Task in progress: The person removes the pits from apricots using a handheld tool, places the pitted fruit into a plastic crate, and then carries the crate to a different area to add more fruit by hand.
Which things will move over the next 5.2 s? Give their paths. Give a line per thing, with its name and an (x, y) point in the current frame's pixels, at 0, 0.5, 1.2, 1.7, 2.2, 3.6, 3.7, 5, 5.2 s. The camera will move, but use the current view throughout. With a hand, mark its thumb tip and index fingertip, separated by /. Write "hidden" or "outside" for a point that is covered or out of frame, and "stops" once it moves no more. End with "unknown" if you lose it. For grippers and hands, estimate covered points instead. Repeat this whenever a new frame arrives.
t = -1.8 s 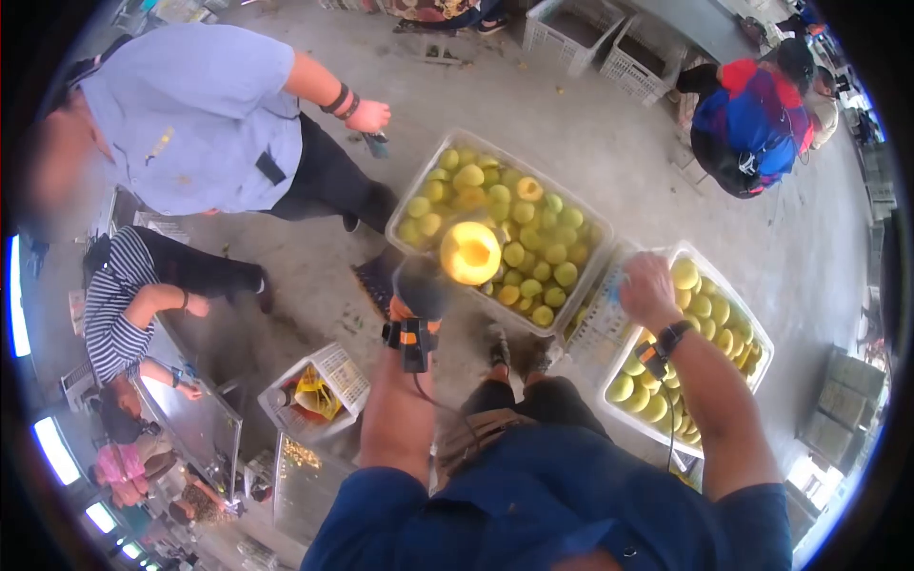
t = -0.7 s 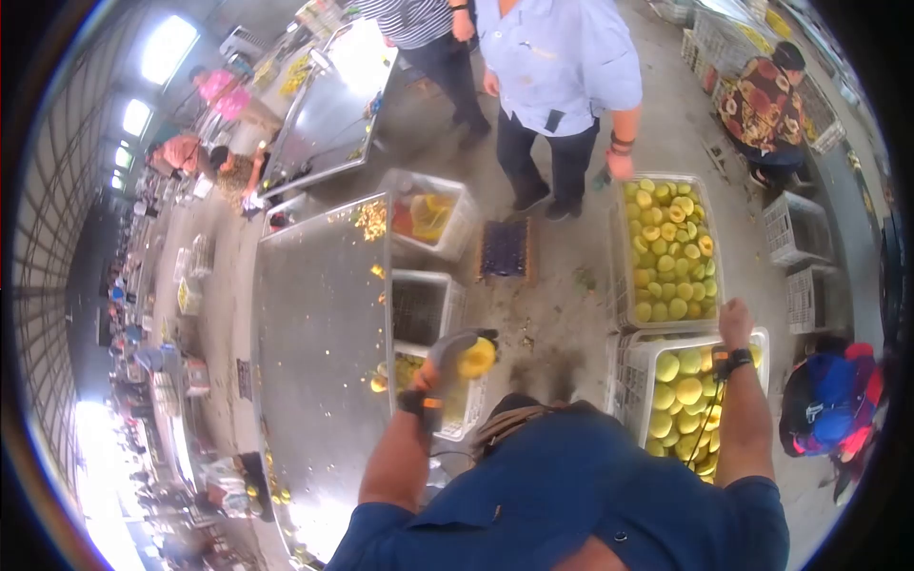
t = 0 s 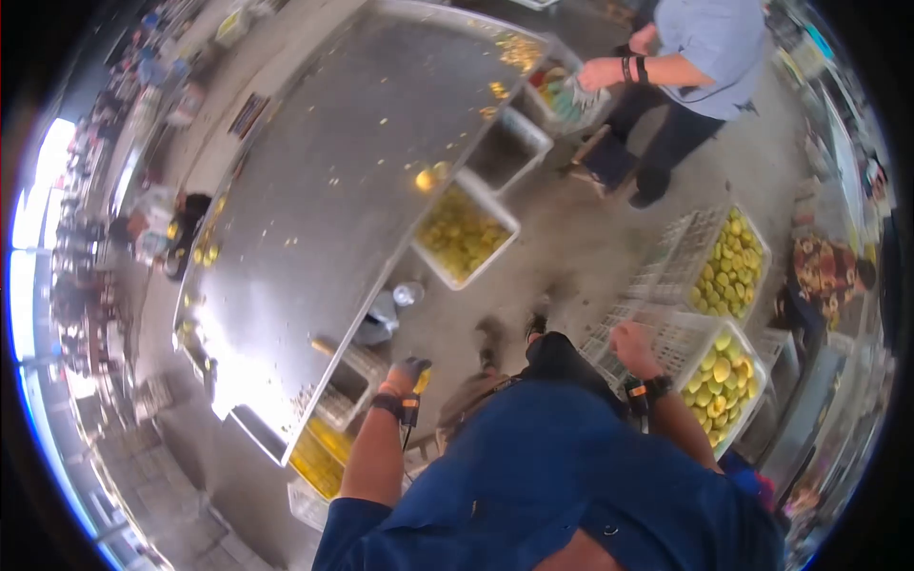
yellow apricot half: (421, 380) (386, 414) (349, 450) (381, 398) (384, 370) (309, 380) stops
wooden-handled pitting tool: (324, 347) (324, 347) (324, 347) (324, 347) hidden (317, 345) (316, 342) (325, 367) (324, 370)
small wooden folding stool: hidden (433, 465) (433, 465) (433, 465) (429, 447) (412, 422) stops
left hand: (419, 372)/(431, 363) (437, 477)/(432, 466) (346, 444)/(346, 438) (378, 395)/(378, 387) (383, 368)/(384, 363) (300, 378)/(299, 372) (296, 377)/(296, 369) (299, 378)/(302, 367) (305, 375)/(305, 366)
right hand: (615, 332)/(616, 339) (548, 355)/(557, 353) (470, 371)/(475, 374) (500, 425)/(505, 424) (446, 459)/(451, 463) (315, 353)/(318, 345) (317, 351)/(319, 343) (322, 378)/(326, 371) (322, 380)/(326, 374)

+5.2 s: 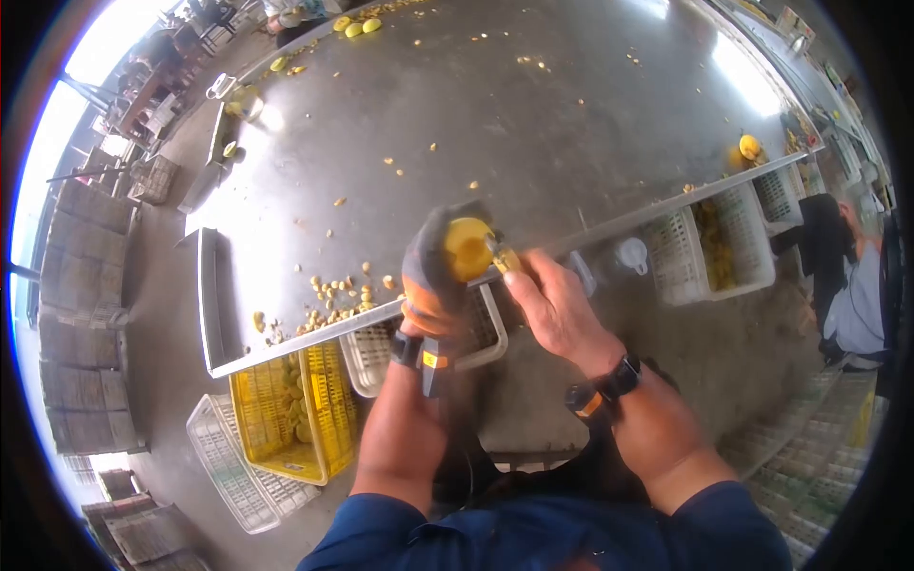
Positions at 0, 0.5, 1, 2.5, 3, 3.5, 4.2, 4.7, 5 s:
yellow apricot half: (468, 247) (477, 248) (481, 250) (511, 275) (520, 275) (512, 274) (522, 279) stops
wooden-handled pitting tool: (506, 260) (515, 257) (515, 269) (524, 289) (530, 295) (527, 296) (542, 324) (534, 295) (532, 294)
left hand: (465, 228)/(476, 211) (458, 222)/(483, 210) (469, 226)/(480, 208) (504, 256)/(514, 237) (498, 248)/(524, 237) (497, 254)/(505, 231) (499, 259)/(529, 245) (506, 246)/(524, 240) (508, 247)/(515, 238)
right hand: (511, 273)/(514, 269) (515, 270)/(523, 264) (516, 284)/(522, 268) (529, 292)/(521, 310) (537, 304)/(529, 314) (531, 309)/(530, 300) (544, 303)/(526, 331) (537, 305)/(534, 312) (528, 309)/(532, 304)

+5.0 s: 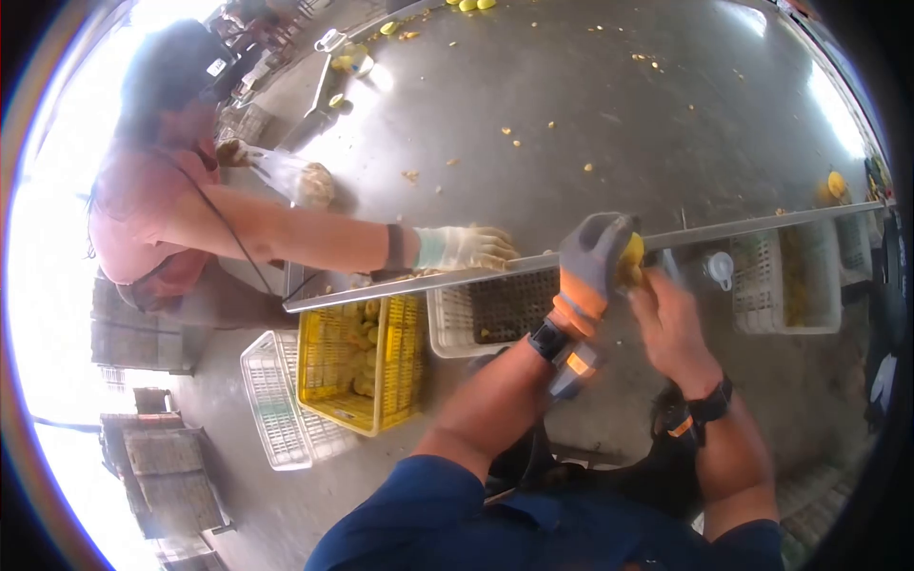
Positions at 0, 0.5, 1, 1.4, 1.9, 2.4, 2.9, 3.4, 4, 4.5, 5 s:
yellow apricot half: (630, 257) (629, 251) (623, 257) (627, 252) (625, 252) (625, 251) (616, 253) (611, 252) (642, 315) (676, 347) (648, 349)
wooden-handled pitting tool: (637, 277) (633, 272) (640, 278) (642, 276) (644, 281) (641, 283) (638, 282) (640, 277) (655, 361) (662, 372) (669, 384)
left hand: (623, 227)/(629, 221) (622, 224)/(622, 219) (621, 251)/(621, 216) (620, 227)/(624, 216) (618, 233)/(620, 213) (603, 226)/(617, 217) (593, 224)/(611, 214) (617, 239)/(616, 215) (611, 313)/(641, 275) (588, 315)/(634, 282) (583, 316)/(637, 288)
right hand: (635, 289)/(637, 286) (634, 291)/(637, 272) (635, 292)/(641, 271) (638, 293)/(646, 272) (637, 297)/(646, 272) (633, 298)/(642, 272) (631, 296)/(644, 267) (635, 296)/(648, 264) (653, 358)/(660, 325) (675, 379)/(670, 371) (667, 376)/(676, 353)

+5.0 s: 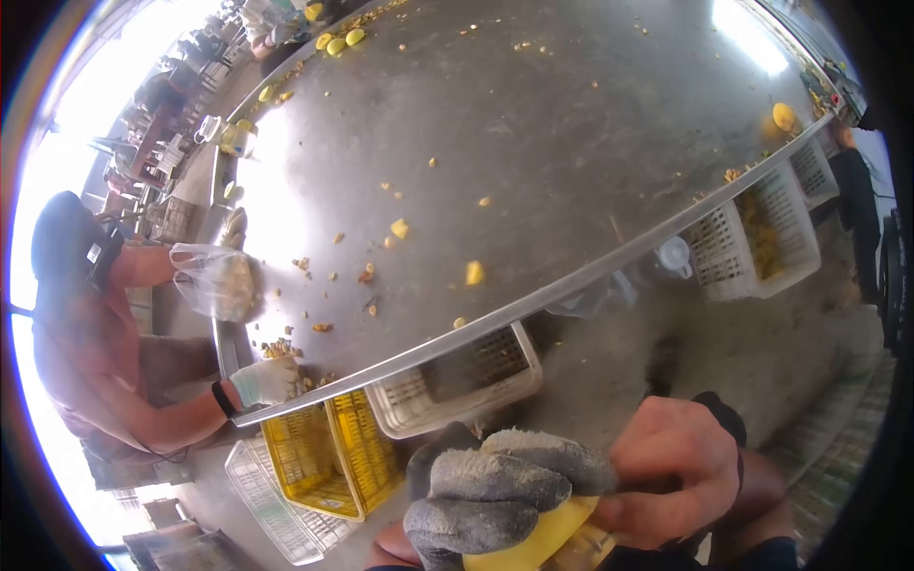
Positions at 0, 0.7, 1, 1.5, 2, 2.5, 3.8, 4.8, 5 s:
yellow apricot half: (536, 542) (532, 538) (535, 531) (526, 401) (499, 360) (513, 346) (517, 313) (513, 314) (510, 322)
wooden-handled pitting tool: (588, 547) (589, 541) (593, 534) (582, 411) (577, 373) (570, 358) (577, 324) (571, 320) (568, 329)
left hand: (435, 516)/(523, 448) (436, 546)/(530, 466) (484, 531)/(554, 457) (553, 389)/(527, 345) (493, 349)/(492, 308) (521, 343)/(511, 300) (504, 293)/(514, 267) (508, 294)/(512, 268) (510, 301)/(512, 275)
right hand: (595, 522)/(595, 516) (590, 509)/(595, 504) (586, 498)/(588, 495) (587, 431)/(584, 390) (574, 396)/(577, 355) (568, 383)/(572, 343) (572, 345)/(579, 307) (577, 343)/(577, 311) (572, 351)/(573, 320)

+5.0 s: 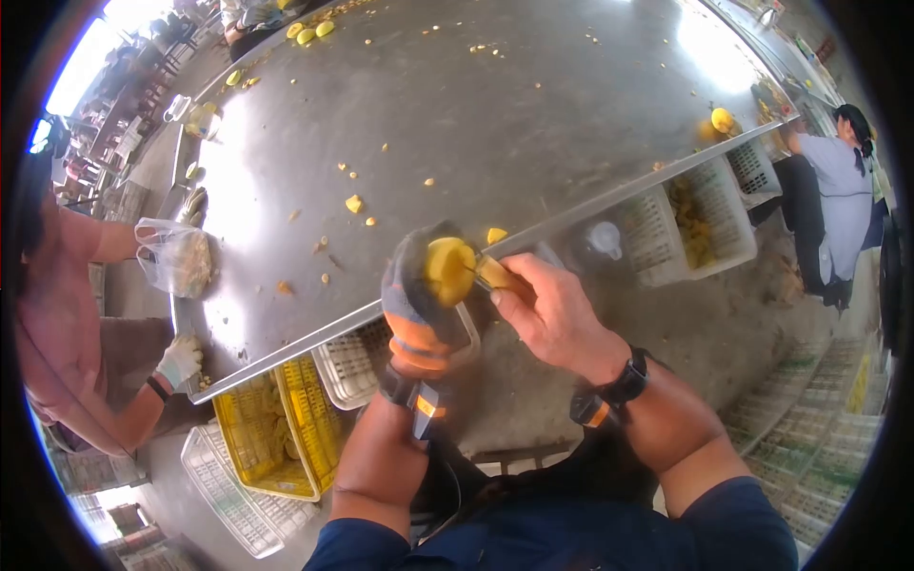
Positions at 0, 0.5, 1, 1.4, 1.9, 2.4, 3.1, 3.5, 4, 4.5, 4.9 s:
wooden-handled pitting tool: (497, 276) (493, 290) (482, 294) (490, 312) (484, 315) (483, 321) (476, 329) (470, 315) (468, 321) (510, 293) (509, 295)
left hand: (448, 251)/(450, 231) (448, 262)/(449, 240) (451, 270)/(448, 239) (454, 272)/(448, 241) (464, 276)/(451, 240) (448, 264)/(455, 241) (420, 251)/(453, 246) (409, 247)/(451, 239) (428, 255)/(452, 239) (473, 275)/(438, 239) (448, 267)/(450, 242)
right hand: (501, 293)/(502, 269) (500, 310)/(500, 285) (487, 313)/(490, 308) (492, 307)/(490, 329) (484, 315)/(482, 334) (487, 313)/(470, 330) (486, 316)/(458, 341) (480, 329)/(470, 334) (479, 346)/(482, 327) (496, 313)/(511, 304) (497, 313)/(511, 305)

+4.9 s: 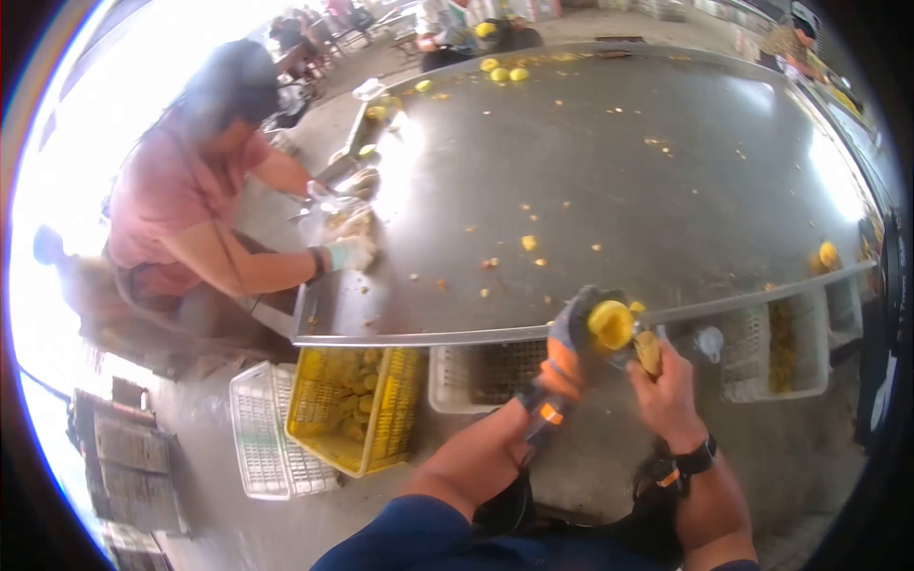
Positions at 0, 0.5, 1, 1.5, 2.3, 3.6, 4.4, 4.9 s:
yellow apricot half: (610, 324) (603, 319) (577, 296) (626, 380) (602, 531) (628, 505) (639, 334) (606, 309)
wooden-handled pitting tool: (647, 351) (658, 346) (673, 346) (667, 347) (657, 347) (659, 353) (663, 340) (669, 331)
left hand: (612, 316)/(618, 298) (598, 313)/(595, 286) (587, 308)/(563, 255) (603, 320)/(651, 301) (641, 414)/(717, 419) (664, 411)/(714, 414) (636, 312)/(644, 290) (592, 270)/(612, 275)
right hand: (634, 362)/(645, 360) (644, 358)/(652, 355) (656, 355)/(667, 355) (649, 360)/(660, 353) (640, 359)/(652, 357) (642, 365)/(656, 366) (652, 354)/(664, 351) (662, 347)/(671, 343)

